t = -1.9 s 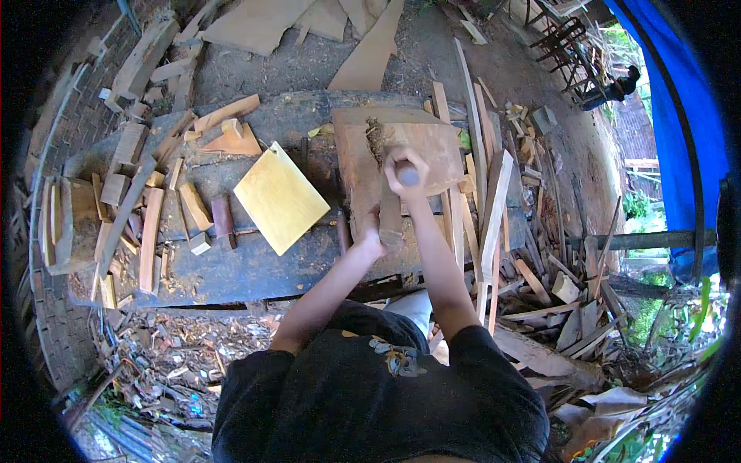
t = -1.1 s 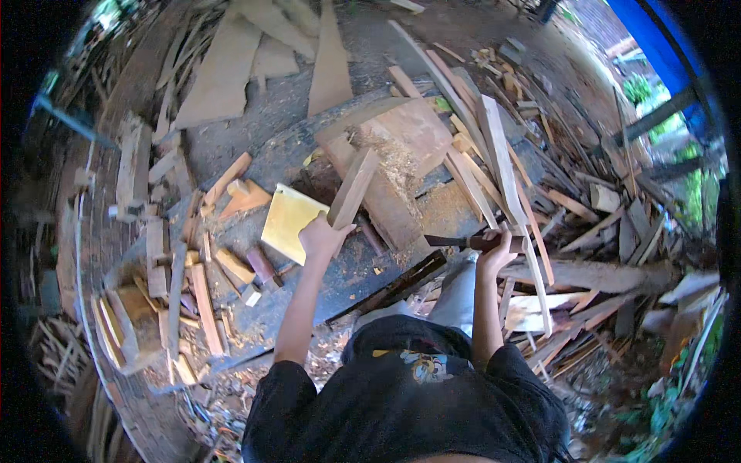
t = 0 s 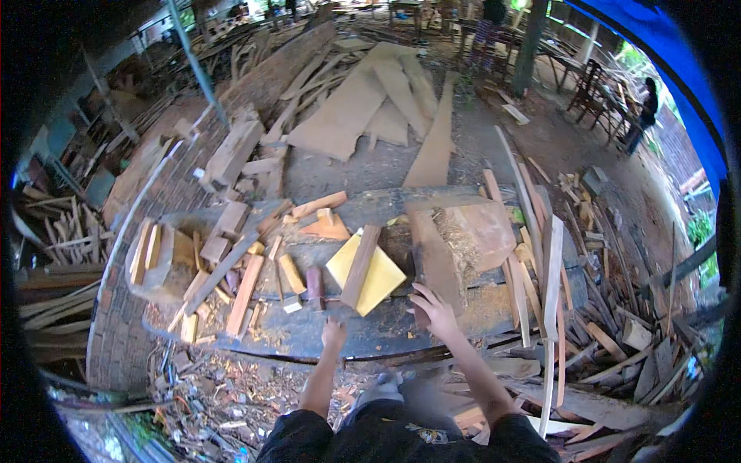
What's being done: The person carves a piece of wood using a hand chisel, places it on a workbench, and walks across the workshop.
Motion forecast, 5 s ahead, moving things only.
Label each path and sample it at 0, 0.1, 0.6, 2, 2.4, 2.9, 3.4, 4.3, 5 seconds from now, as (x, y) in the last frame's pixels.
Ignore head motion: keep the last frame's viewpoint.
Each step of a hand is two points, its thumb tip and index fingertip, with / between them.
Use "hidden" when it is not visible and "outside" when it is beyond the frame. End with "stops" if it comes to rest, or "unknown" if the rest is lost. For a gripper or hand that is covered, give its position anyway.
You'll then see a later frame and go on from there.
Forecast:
left hand: (344, 326)/(337, 326) (335, 371)/(330, 370) outside (273, 397)/(269, 396) (237, 394)/(230, 394) (175, 397)/(177, 401) (131, 257)/(121, 240) (147, 203)/(143, 199) (150, 210)/(152, 215)
right hand: (416, 310)/(416, 297) (415, 299)/(404, 288) (418, 323)/(417, 308) (317, 375)/(327, 377) (243, 337)/(248, 337) (182, 256)/(207, 253) (188, 269)/(205, 268) (196, 222)/(203, 227) (191, 227)/(197, 236)

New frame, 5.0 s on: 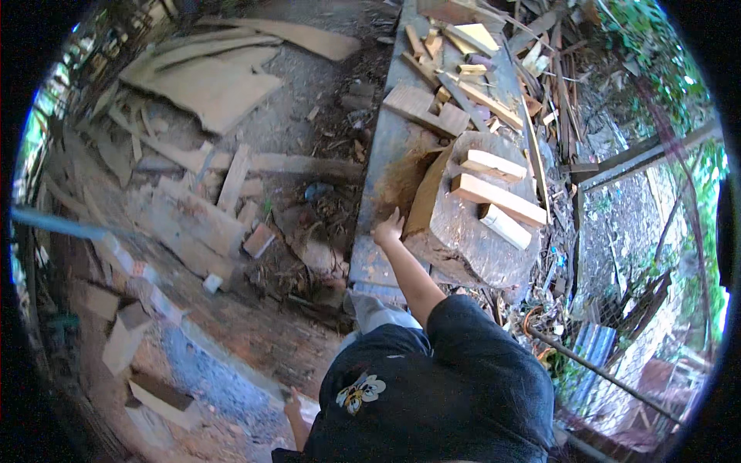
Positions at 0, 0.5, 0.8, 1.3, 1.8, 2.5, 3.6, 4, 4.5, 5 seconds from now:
left hand: (294, 384)/(295, 388) (294, 330)/(290, 326) (243, 433)/(171, 86) outside/(65, 292) (307, 256)/(312, 251) (370, 298)/(374, 295) (404, 164)/(383, 179) (388, 165)/(373, 183) (386, 200)/(376, 215) (514, 142)/(503, 143)
right hand: (372, 232)/(385, 223) (385, 223)/(390, 220) (391, 225)/(397, 224) (389, 243)/(393, 241) (396, 280)/(401, 276) (485, 240)/(514, 230) (487, 291)/(501, 268) (557, 269)/(559, 268) (605, 290)/(605, 294) (580, 271)/(581, 276)

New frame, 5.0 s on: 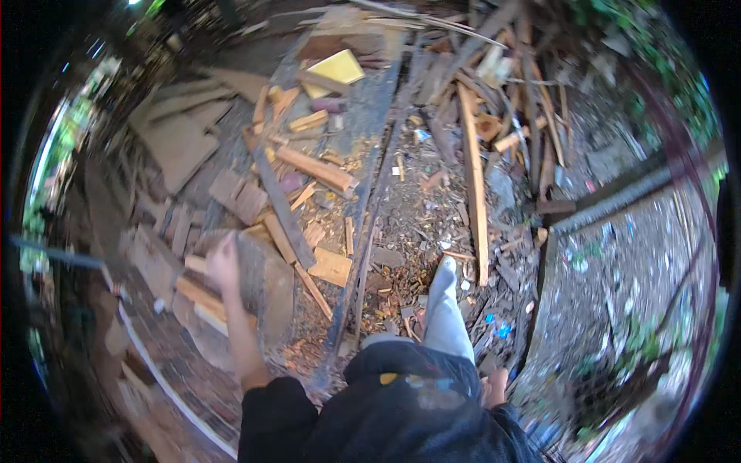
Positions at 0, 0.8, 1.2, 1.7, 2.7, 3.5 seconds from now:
left hand: (230, 240)/(229, 239) (275, 265)/(254, 268) (277, 270)/(256, 271) (251, 196)/(239, 207) outside (510, 212)/(511, 217)
right hand: (492, 367)/(495, 372) (440, 183)/(441, 183) (390, 161)/(383, 160) (474, 130)/(473, 129) (455, 114)/(456, 115) (291, 158)/(288, 162)

